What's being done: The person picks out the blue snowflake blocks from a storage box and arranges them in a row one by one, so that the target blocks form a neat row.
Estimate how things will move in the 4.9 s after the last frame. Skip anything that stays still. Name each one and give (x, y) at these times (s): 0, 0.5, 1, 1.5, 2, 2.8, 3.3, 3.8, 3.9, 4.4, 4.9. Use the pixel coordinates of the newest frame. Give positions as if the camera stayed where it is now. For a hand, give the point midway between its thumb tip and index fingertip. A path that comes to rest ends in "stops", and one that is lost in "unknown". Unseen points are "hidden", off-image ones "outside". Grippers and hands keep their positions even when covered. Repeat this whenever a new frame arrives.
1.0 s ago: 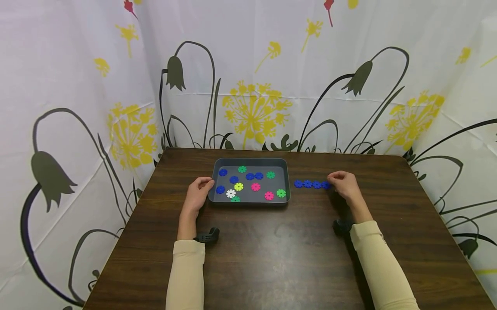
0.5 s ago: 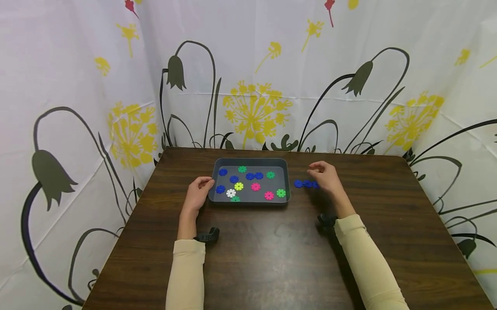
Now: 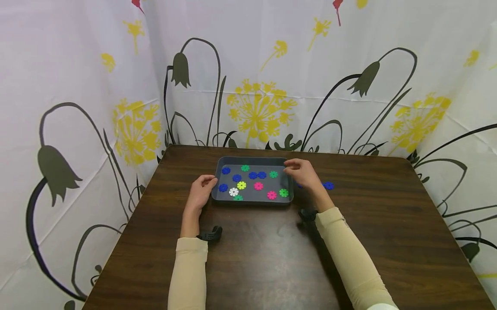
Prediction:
blue snowflake block: (262, 175) (262, 175) (262, 175) (261, 174) (261, 176) (264, 178) (270, 177) (281, 175) (283, 174) (300, 170) (315, 173)
right hand: (275, 167) (257, 170) (253, 172) (253, 174) (255, 175) (258, 177) (263, 176) (273, 173) (276, 172) (293, 169) (308, 172)

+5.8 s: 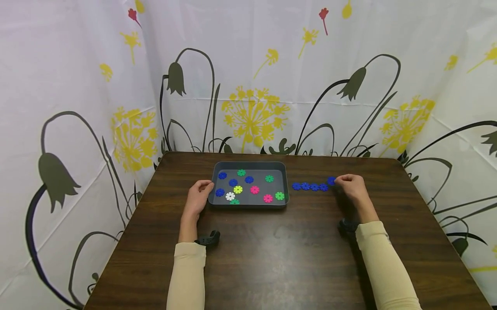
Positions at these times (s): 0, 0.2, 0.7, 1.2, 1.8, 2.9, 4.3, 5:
right hand: (324, 181) (326, 182) (326, 184) (328, 182) (318, 178) (264, 171) (241, 174) (239, 178)

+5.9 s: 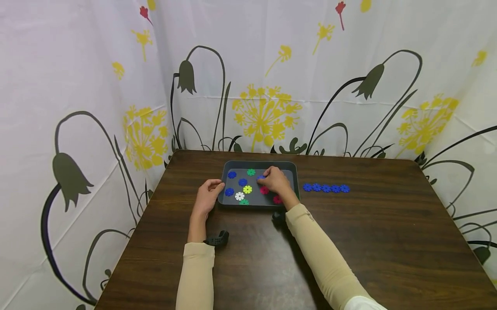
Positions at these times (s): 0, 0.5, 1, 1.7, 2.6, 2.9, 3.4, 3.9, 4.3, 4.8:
blue snowflake block: (261, 178) (260, 181) (264, 179) (278, 175) (310, 173) (324, 173) (340, 177) (354, 183) (355, 187) (355, 189)
right hand: (252, 178) (255, 180) (258, 179) (271, 175) (303, 172) (318, 172) (334, 177) (347, 182) (347, 186) (347, 188)

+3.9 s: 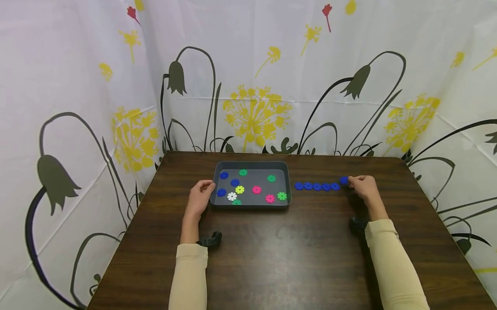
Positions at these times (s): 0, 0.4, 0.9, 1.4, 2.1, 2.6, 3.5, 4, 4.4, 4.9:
right hand: (337, 180) (337, 184) (337, 186) (340, 183) (326, 175) (302, 169) (261, 171) (243, 175) (234, 176) (229, 178)

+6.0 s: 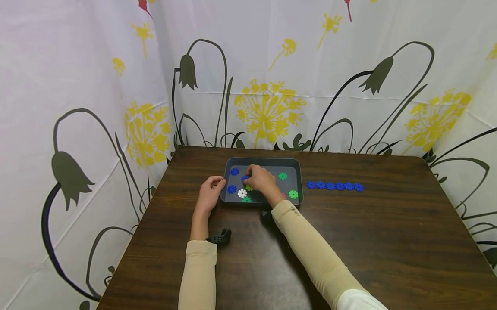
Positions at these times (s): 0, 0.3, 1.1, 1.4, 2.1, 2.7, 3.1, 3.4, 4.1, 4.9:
blue snowflake block: (245, 179) (246, 178) (245, 179) (246, 178) (260, 177) (282, 173) (296, 173) (310, 171) (349, 171) (371, 184)
right hand: (236, 178) (236, 177) (240, 176) (241, 176) (252, 176) (275, 172) (289, 172) (303, 169) (341, 170) (362, 183)

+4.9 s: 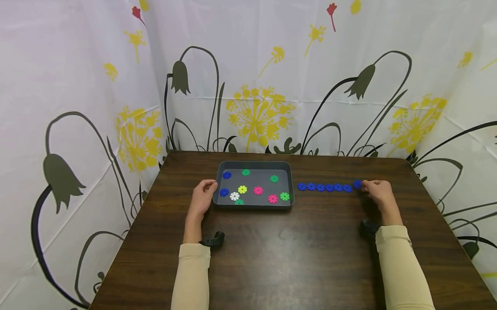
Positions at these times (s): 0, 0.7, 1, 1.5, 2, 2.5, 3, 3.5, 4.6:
right hand: (351, 184) (350, 188) (351, 185) (343, 178) (320, 173) (290, 169) (268, 171) (242, 180) (216, 187)

